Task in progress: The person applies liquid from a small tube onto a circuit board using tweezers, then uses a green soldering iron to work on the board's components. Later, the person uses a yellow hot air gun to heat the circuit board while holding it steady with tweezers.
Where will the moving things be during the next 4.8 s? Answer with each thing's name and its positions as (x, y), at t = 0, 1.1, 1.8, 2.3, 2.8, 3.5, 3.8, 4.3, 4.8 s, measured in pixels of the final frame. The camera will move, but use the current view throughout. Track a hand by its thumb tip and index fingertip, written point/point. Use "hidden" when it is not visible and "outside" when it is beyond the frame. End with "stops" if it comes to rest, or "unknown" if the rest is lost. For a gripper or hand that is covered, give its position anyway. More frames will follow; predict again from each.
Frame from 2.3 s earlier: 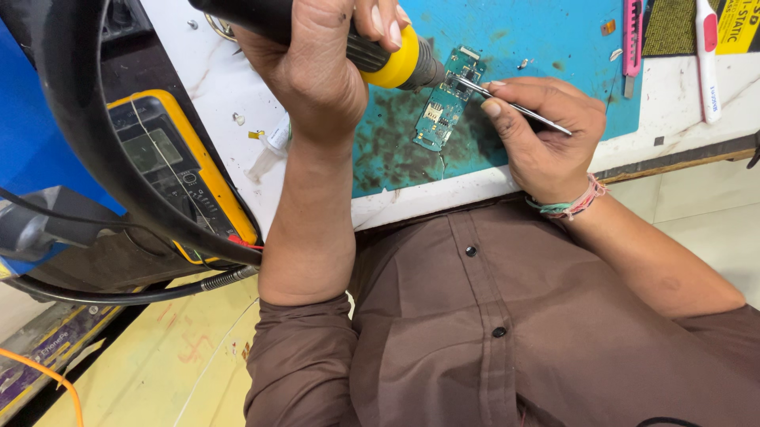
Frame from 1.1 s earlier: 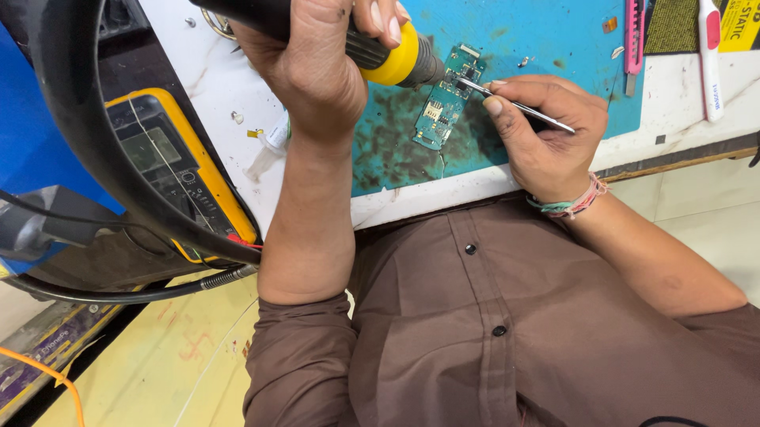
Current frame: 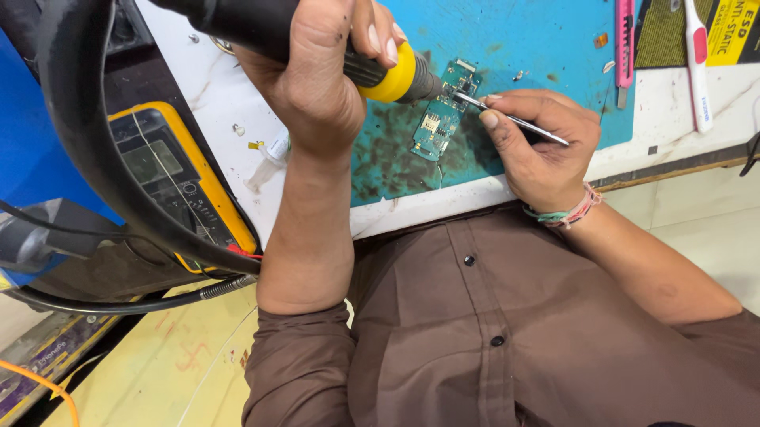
yellow and black hot air gun: (337, 56) (335, 56) (337, 57) (337, 56) (336, 56) (334, 56) (295, 55) (297, 57) (285, 54)
left hand: outside/(357, 17) outside/(354, 19) outside/(354, 27) outside/(350, 25) outside/(350, 19) outside/(344, 18) (259, 0)/(293, 11) (260, 11)/(293, 20) (248, 23)/(282, 21)

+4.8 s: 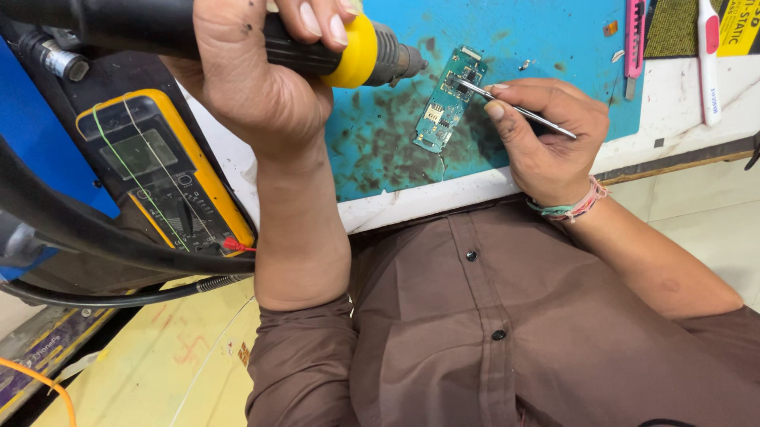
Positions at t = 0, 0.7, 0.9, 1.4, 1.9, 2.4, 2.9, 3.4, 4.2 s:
yellow and black hot air gun: (285, 42) (288, 42) (289, 42) (288, 43) (292, 44) (292, 42) (299, 39) (321, 38) (334, 38)
left hand: (246, 8)/(283, 6) (248, 8)/(285, 3) (255, 12)/(288, 0) (252, 14)/(286, 7) outside outside outside outside outside/(318, 15)
right hand: (492, 103)/(499, 95) (490, 103)/(495, 98) (488, 105)/(495, 93) (490, 104)/(497, 96) (488, 105)/(495, 96) (495, 104)/(502, 93) (504, 106)/(514, 90) (504, 100)/(510, 85) (498, 106)/(507, 96)

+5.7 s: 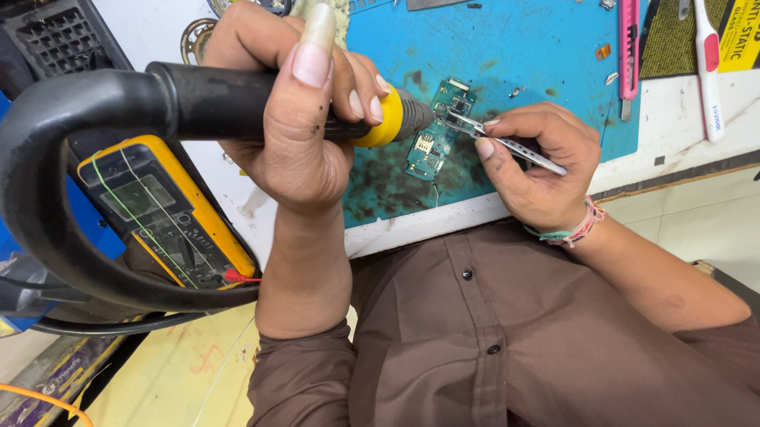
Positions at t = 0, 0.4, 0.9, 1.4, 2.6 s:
yellow and black hot air gun: (321, 109) (322, 110) (321, 109) (320, 111) outside
metal tweezers: (506, 142) (506, 141) (506, 141) (513, 140) (531, 141)
left hand: (299, 54)/(313, 88) (300, 53)/(313, 88) (299, 51)/(313, 85) (300, 55)/(313, 86) outside/(28, 333)
right hand: (485, 138)/(495, 128) (485, 137)/(497, 129) (485, 136)/(495, 127) (495, 135)/(505, 127) (512, 131)/(519, 122)

